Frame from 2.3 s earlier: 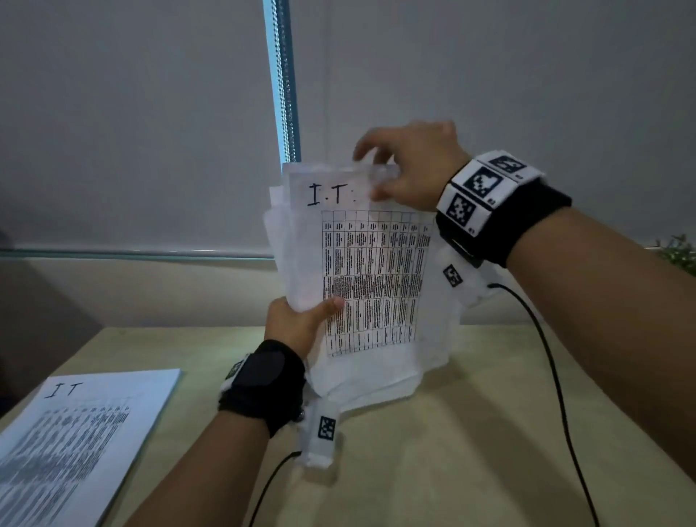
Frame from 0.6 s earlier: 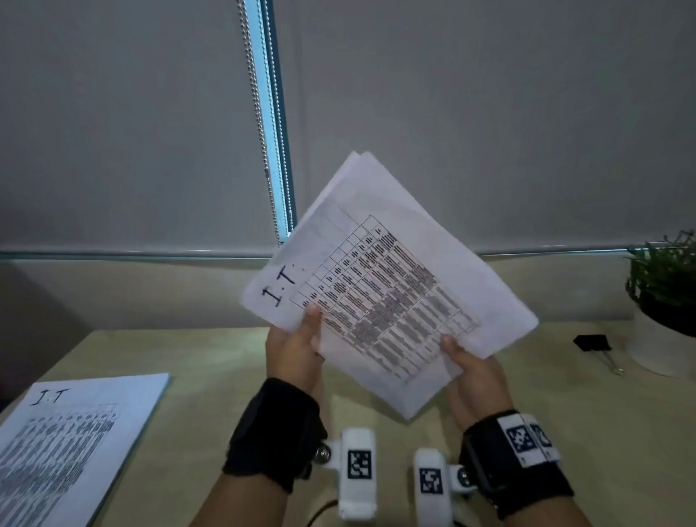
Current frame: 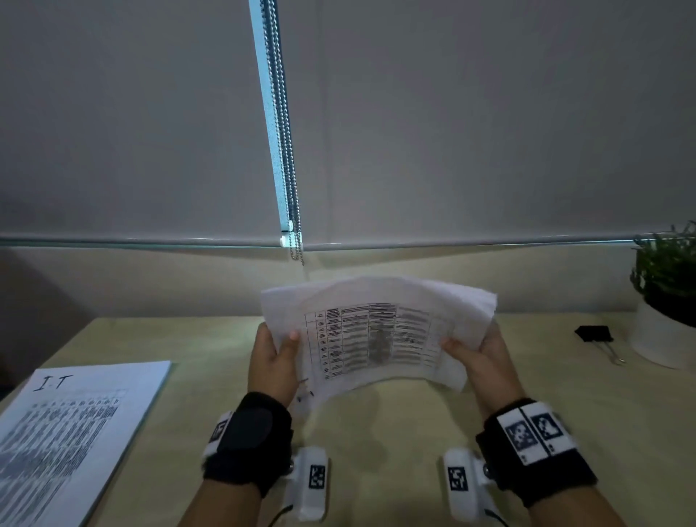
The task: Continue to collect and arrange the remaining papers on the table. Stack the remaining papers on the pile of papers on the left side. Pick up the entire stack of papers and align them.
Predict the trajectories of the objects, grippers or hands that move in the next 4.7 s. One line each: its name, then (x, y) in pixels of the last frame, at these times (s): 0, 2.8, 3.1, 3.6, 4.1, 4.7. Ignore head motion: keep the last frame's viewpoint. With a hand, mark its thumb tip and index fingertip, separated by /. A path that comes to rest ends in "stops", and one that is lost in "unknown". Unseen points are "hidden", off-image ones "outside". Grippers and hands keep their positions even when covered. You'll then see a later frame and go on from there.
sheaf of printed papers marked I.T.: (378, 335) hidden (336, 301) (387, 318) (383, 320) (350, 281)

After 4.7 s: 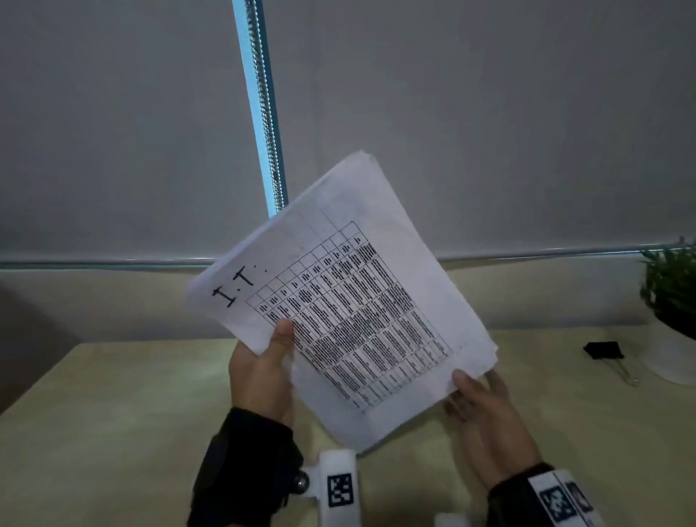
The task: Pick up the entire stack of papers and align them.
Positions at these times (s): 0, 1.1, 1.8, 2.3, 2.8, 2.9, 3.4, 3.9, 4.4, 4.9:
sheaf of printed papers marked I.T.: (348, 308) (391, 364) (373, 357) (398, 368) (393, 374) (398, 372) (402, 346) (400, 354) (382, 360) (393, 361)
left hand: (295, 322)/(285, 302) (297, 357)/(274, 340) (260, 329)/(250, 304) (318, 355)/(292, 346) (314, 354)/(302, 335) (313, 340)/(301, 322) (333, 294)/(263, 264) (348, 326)/(330, 308) (345, 323)/(338, 308) (352, 323)/(344, 309)
right hand: (457, 367)/(467, 348) (463, 363)/(477, 324) (462, 388)/(454, 358) (469, 367)/(494, 336) (475, 361)/(485, 330) (488, 344)/(536, 300) (467, 329)/(463, 310) (456, 343)/(472, 317) (410, 276)/(465, 182) (399, 310)/(416, 238)

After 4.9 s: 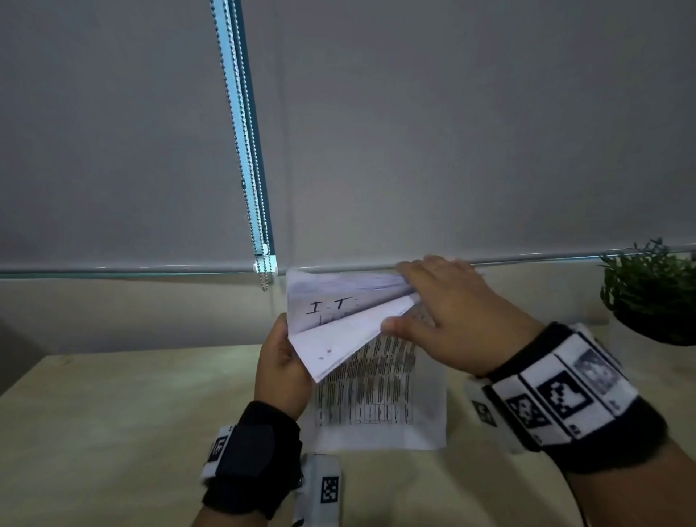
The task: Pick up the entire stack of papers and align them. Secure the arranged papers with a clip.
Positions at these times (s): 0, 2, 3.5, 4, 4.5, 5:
sheaf of printed papers marked I.T.: (372, 364) (393, 347) (375, 351) (377, 348) (416, 333) (392, 349)
black binder clip: hidden hidden (405, 293) (392, 293) (344, 330) (420, 267)
left hand: (332, 328)/(324, 314) (333, 292)/(342, 300) (337, 294)/(346, 294) (340, 289)/(347, 298) (340, 295)/(349, 309) (346, 290)/(354, 305)
right hand: (376, 313)/(392, 246) (553, 354)/(555, 353) (389, 307)/(389, 265) (389, 298)/(389, 263) (348, 338)/(334, 289) (422, 278)/(420, 238)

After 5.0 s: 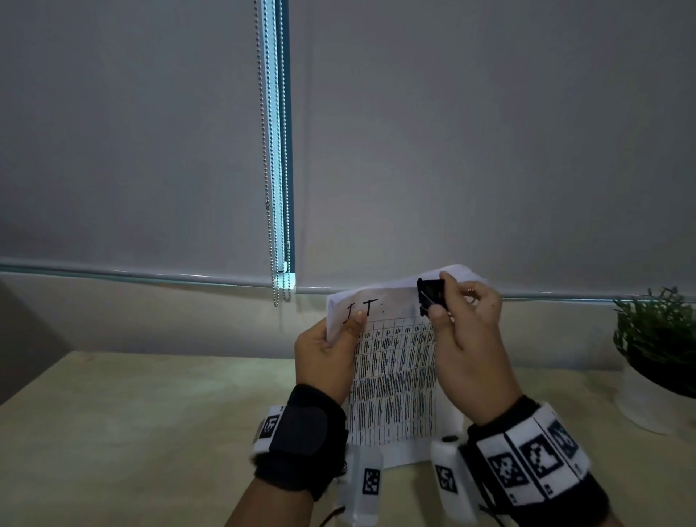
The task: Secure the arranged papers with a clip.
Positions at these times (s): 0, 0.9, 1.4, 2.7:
sheaf of printed papers marked I.T.: (400, 372) (407, 382) (410, 379) (426, 385)
black binder clip: (432, 296) (388, 297) (383, 299) (379, 299)
left hand: (361, 312)/(368, 326) (381, 316)/(388, 328) (376, 316)/(383, 316) (355, 302)/(371, 293)
right hand: (433, 306)/(434, 268) (394, 294)/(370, 277) (379, 245)/(363, 223) (474, 343)/(473, 330)

